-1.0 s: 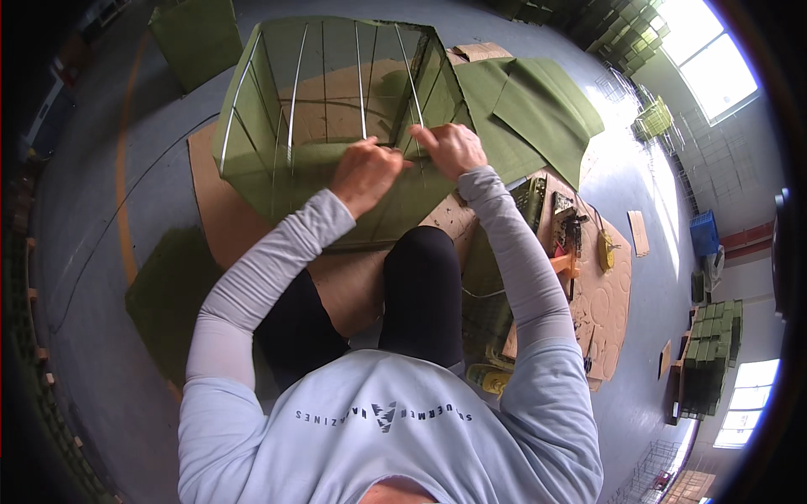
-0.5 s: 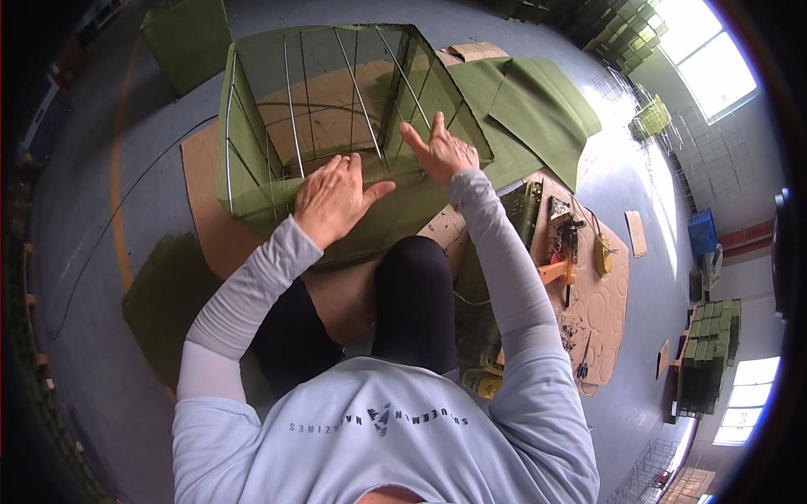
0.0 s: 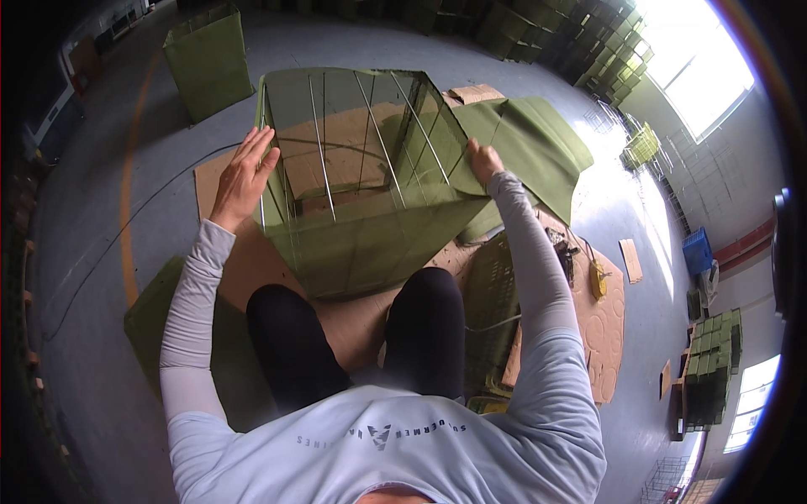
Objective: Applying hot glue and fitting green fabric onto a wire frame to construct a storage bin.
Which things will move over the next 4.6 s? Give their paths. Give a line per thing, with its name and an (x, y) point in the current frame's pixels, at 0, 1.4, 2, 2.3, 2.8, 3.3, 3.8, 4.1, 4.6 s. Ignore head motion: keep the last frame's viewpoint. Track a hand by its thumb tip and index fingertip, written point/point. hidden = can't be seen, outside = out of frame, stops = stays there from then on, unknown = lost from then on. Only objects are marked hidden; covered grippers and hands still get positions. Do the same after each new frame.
green fabric-covered wire bin: (366, 176) (370, 177) (363, 168) (356, 174) (357, 169) (355, 173) (347, 164) (343, 154) (343, 154)
right hand: (462, 139)/(470, 147) (429, 109)/(447, 126) (455, 148)/(469, 166) (442, 135)/(461, 154) (424, 110)/(441, 100) (409, 65)/(414, 71) (380, 84)/(384, 83) (443, 130)/(455, 120) (473, 200)/(465, 197)

